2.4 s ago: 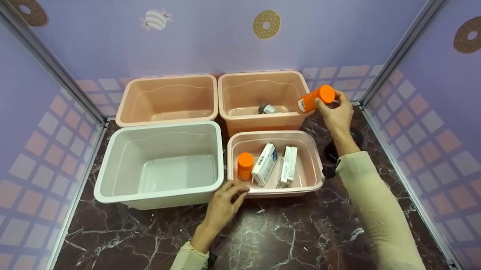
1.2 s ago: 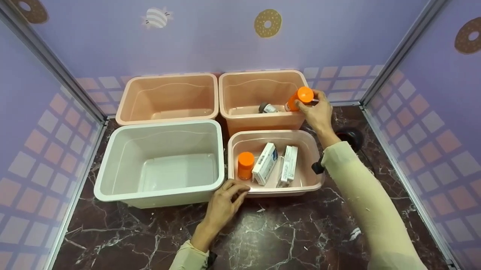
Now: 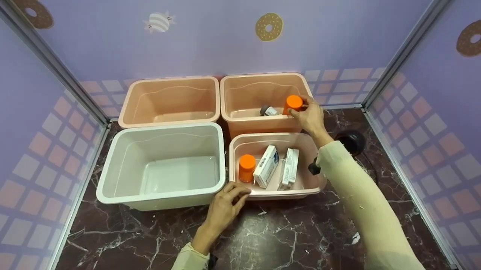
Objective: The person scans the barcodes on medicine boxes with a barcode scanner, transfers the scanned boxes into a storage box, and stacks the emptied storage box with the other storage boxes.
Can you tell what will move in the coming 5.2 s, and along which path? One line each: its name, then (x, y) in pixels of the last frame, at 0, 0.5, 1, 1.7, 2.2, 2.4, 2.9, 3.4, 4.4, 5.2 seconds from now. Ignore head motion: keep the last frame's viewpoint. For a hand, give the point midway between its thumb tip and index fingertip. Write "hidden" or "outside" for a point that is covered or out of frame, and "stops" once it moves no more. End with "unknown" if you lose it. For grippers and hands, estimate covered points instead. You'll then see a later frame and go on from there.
right hand: (291, 101) (292, 102) (292, 103) (293, 109) (289, 116) (287, 120) (281, 128) (274, 137) (250, 157) (247, 160)

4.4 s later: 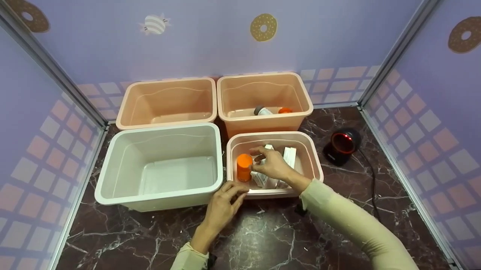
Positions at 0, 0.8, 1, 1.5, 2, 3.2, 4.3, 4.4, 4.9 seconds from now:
orange medicine bottle: (244, 167) (244, 168) (244, 168) (244, 170) (245, 171) (250, 162) (271, 152) (274, 151) (288, 147)
right hand: (247, 156) (244, 159) (244, 159) (245, 161) (245, 164) (249, 156) (270, 146) (273, 144) (288, 138)

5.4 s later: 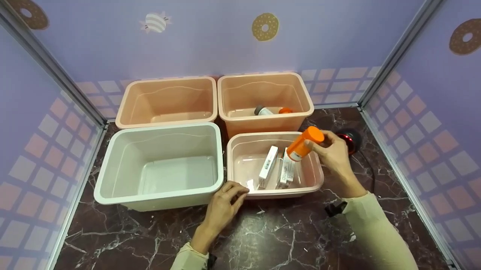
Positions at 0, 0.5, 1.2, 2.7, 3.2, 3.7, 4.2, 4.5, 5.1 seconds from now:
orange medicine bottle: (305, 143) (320, 141) (332, 141) (345, 150) (347, 153) (345, 157) (344, 158) (343, 158) (348, 157)
right hand: (307, 134) (323, 132) (335, 132) (350, 142) (352, 147) (351, 151) (351, 153) (349, 153) (354, 153)

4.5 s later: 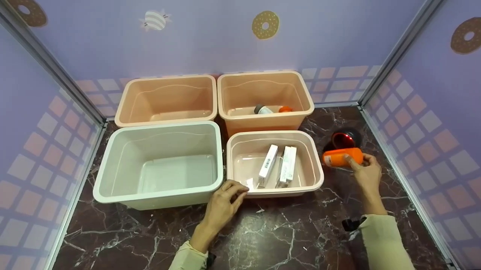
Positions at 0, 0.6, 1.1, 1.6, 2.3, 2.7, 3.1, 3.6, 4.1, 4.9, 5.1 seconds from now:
orange medicine bottle: (343, 157) (348, 156) (347, 155) (345, 150) (337, 140) (336, 136) (336, 133) (333, 124) (329, 118) (323, 109) (321, 107)
right hand: (349, 152) (354, 152) (352, 150) (350, 145) (342, 134) (341, 129) (341, 126) (338, 118) (334, 111) (326, 102) (325, 100)

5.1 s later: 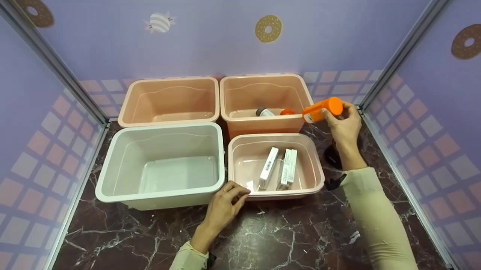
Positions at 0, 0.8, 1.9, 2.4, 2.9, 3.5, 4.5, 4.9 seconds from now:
orange medicine bottle: (322, 110) (315, 104) (306, 100) (300, 102) (293, 104) (287, 106) (286, 112) (286, 112)
right hand: (327, 104) (318, 97) (308, 93) (301, 95) (293, 98) (285, 101) stops

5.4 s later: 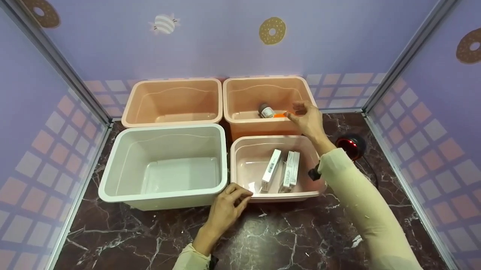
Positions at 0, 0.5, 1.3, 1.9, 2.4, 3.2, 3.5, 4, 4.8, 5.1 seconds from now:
right hand: (287, 106) (287, 114) (282, 125) (279, 129) (278, 133) (277, 145) (275, 150) (273, 157) (271, 161) (271, 162)

